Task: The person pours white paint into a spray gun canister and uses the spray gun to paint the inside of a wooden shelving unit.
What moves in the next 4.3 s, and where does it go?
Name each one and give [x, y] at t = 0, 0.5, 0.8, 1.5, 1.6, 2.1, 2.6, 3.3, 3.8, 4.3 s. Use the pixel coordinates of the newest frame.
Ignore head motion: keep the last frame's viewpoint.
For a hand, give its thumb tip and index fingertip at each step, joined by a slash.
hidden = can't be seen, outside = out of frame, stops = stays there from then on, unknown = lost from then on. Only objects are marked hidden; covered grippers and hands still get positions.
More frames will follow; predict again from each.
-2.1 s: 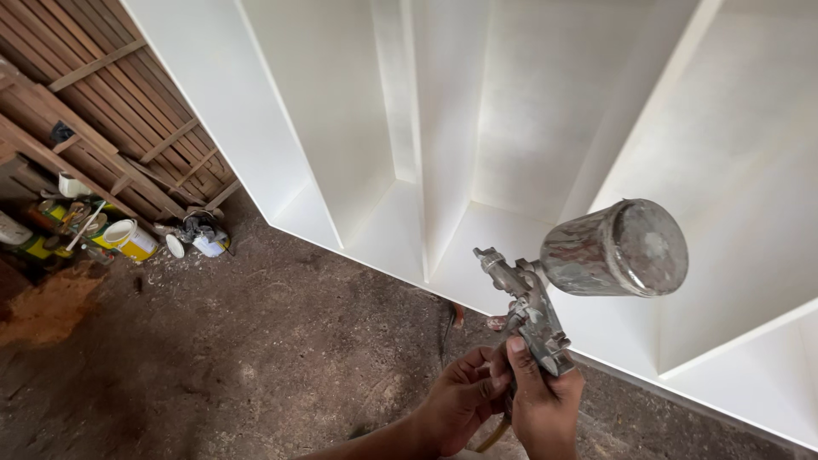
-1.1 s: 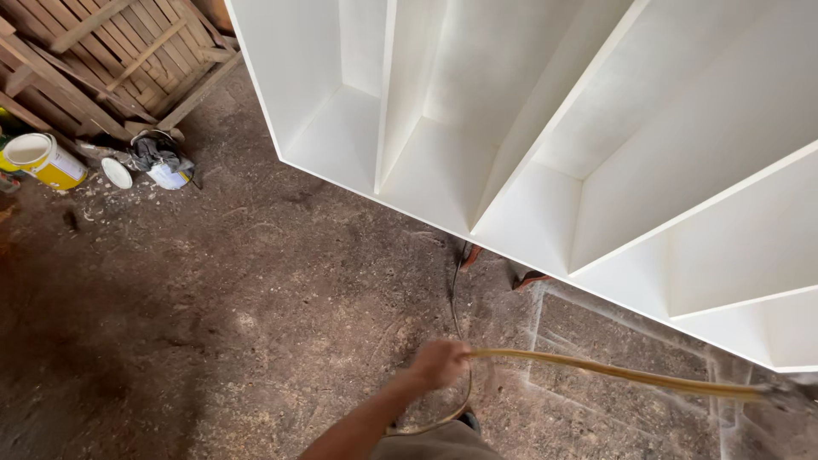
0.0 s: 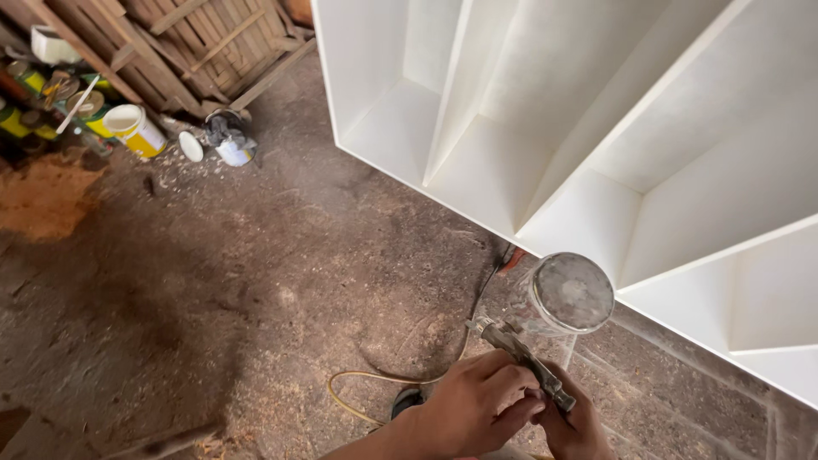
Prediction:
metal spray gun with canister: [537, 319] outside outside [452, 101] [437, 74] [409, 76] [425, 77] [436, 92] [435, 96] [438, 100]
yellow air hose: [339, 383] [608, 387] [544, 375] [400, 278] [379, 266] [364, 199] [321, 153] stops
left hand: [534, 402]/[526, 387] [576, 403]/[571, 394] [488, 371]/[487, 372] [400, 268]/[392, 266] [376, 250]/[367, 249] [334, 172]/[326, 173] [401, 136]/[392, 118] [406, 135]/[400, 122] [397, 120]/[387, 104] [393, 129]/[385, 116]
right hand: [539, 388]/[529, 367] outside outside [458, 145]/[454, 153] [432, 112]/[433, 130] [407, 90]/[408, 110] [422, 97]/[419, 111] [429, 109]/[425, 131] [429, 115]/[430, 137] [430, 118]/[431, 137]

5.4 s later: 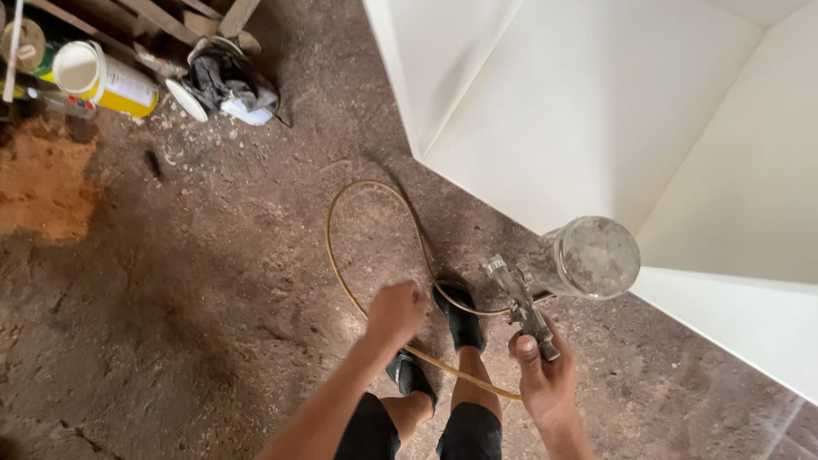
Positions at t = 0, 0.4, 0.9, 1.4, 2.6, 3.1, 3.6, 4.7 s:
metal spray gun with canister: [556, 279] [466, 316] [297, 292] [59, 177] [149, 107] [257, 171] [234, 285] outside
left hand: [424, 292]/[423, 306] [428, 351]/[435, 328] [287, 294]/[301, 286] [57, 196]/[73, 182] [147, 112]/[169, 111] [236, 264]/[247, 264] [182, 274]/[207, 262] outside
right hand: [524, 337]/[520, 316] [437, 355]/[439, 329] [309, 349]/[301, 312] [153, 198]/[163, 192] [49, 88]/[47, 84] outside/[4, 294] [181, 374]/[204, 374] outside

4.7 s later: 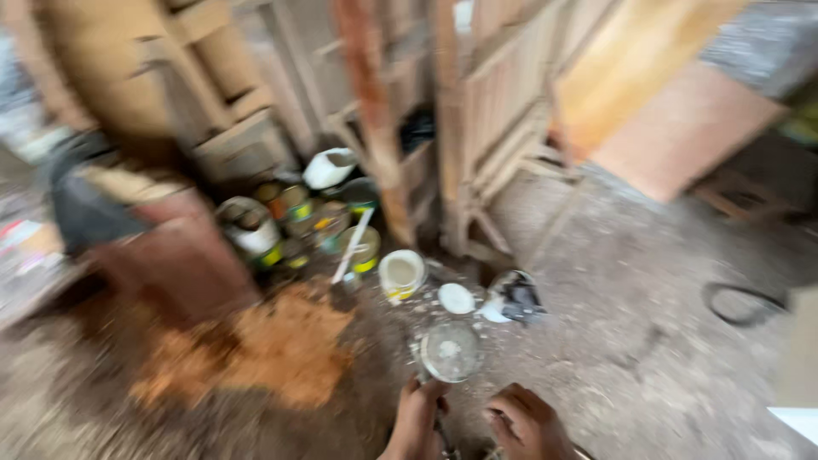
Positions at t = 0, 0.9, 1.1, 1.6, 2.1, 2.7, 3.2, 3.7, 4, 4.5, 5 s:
metal spray gun with canister: [444, 358] [815, 293] outside outside outside outside outside outside outside outside outside
left hand: [443, 384]/[442, 379] [799, 314]/[785, 309] outside outside outside outside outside outside outside outside outside
right hand: [487, 415]/[489, 409] outside outside outside outside outside outside outside outside outside outside

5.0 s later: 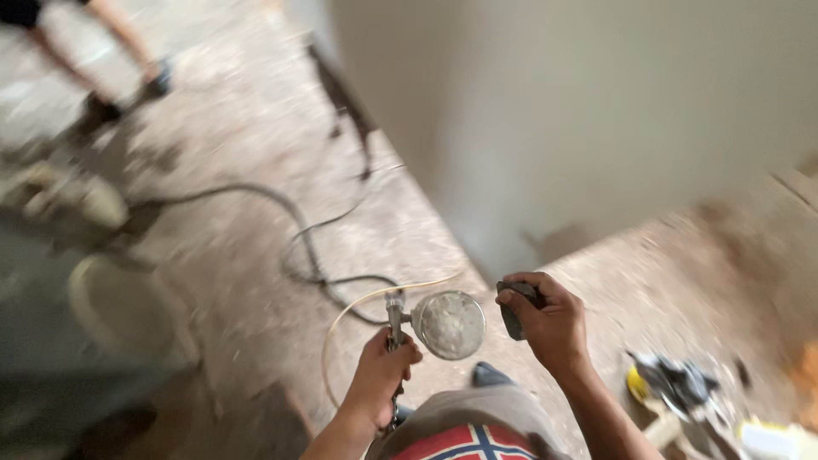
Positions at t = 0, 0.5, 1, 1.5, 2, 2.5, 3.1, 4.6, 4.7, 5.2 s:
metal spray gun with canister: [432, 327] [721, 340] outside outside [754, 108] [690, 160] [679, 163] [667, 177] [665, 179] [664, 193]
small piece of sandpaper: [516, 307] outside outside outside outside [658, 128] [574, 161] [550, 162] [572, 174] [504, 162]
left hand: [417, 353]/[411, 347] [693, 350]/[683, 343] outside outside [767, 123]/[756, 126] [707, 161]/[695, 163] [688, 160]/[672, 165] [679, 173]/[667, 175] [682, 172]/[670, 173] [676, 189]/[665, 190]
right hand: [506, 296]/[511, 279] outside outside outside outside [642, 142]/[630, 141] [556, 174]/[557, 172] [545, 174]/[541, 178] [554, 182]/[553, 184] [497, 166]/[483, 173]

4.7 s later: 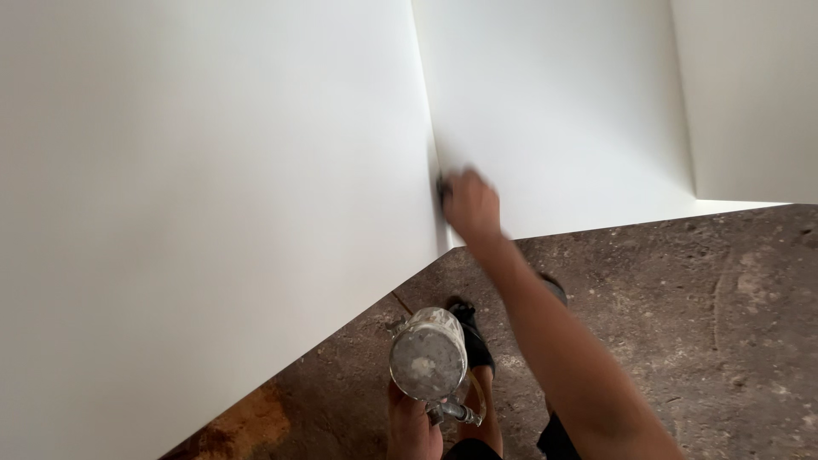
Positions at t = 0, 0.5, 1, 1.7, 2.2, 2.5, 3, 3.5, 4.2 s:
metal spray gun with canister: [429, 360] [411, 351] [342, 365] [212, 357] [105, 314] [120, 292] [123, 255] [128, 247] [63, 267]
small piece of sandpaper: [442, 192] [470, 85] [402, 370] [265, 388] [144, 347] [149, 320] [138, 307] [137, 309] [61, 335]
left hand: [433, 389]/[436, 370] [410, 367]/[416, 358] [350, 398]/[360, 375] [212, 408]/[222, 387] [133, 363]/[130, 337] [130, 343]/[123, 324] [67, 326]/[68, 305] [47, 320]/[41, 299] [49, 340]/[52, 338]
right hand: [450, 188]/[454, 194] [483, 105]/[467, 72] [408, 388]/[394, 381] [259, 398]/[265, 372] [148, 352]/[162, 332] [141, 326]/[149, 302] [121, 289]/[135, 277] [123, 275]/[141, 265] [58, 292]/[73, 283]

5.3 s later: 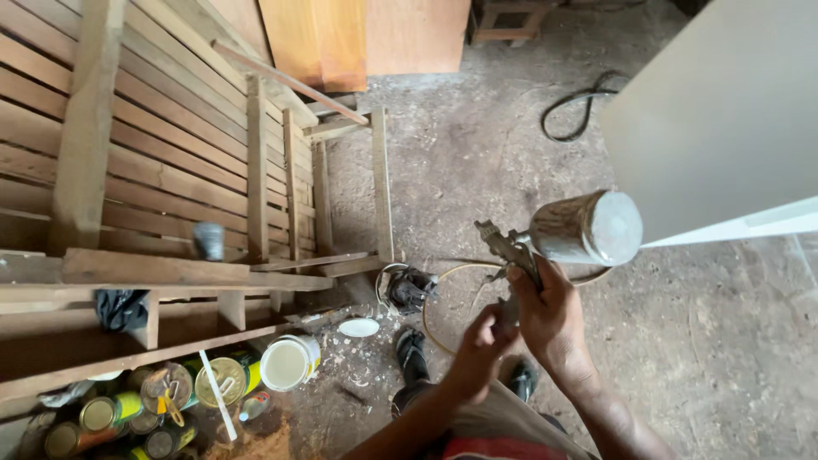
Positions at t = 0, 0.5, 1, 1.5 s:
metal spray gun with canister: [550, 243] [761, 354] outside outside
left hand: [512, 322]/[511, 311] [645, 397]/[644, 403] [814, 456]/outside outside
right hand: [519, 273]/[519, 265] [657, 404]/[710, 349] outside outside

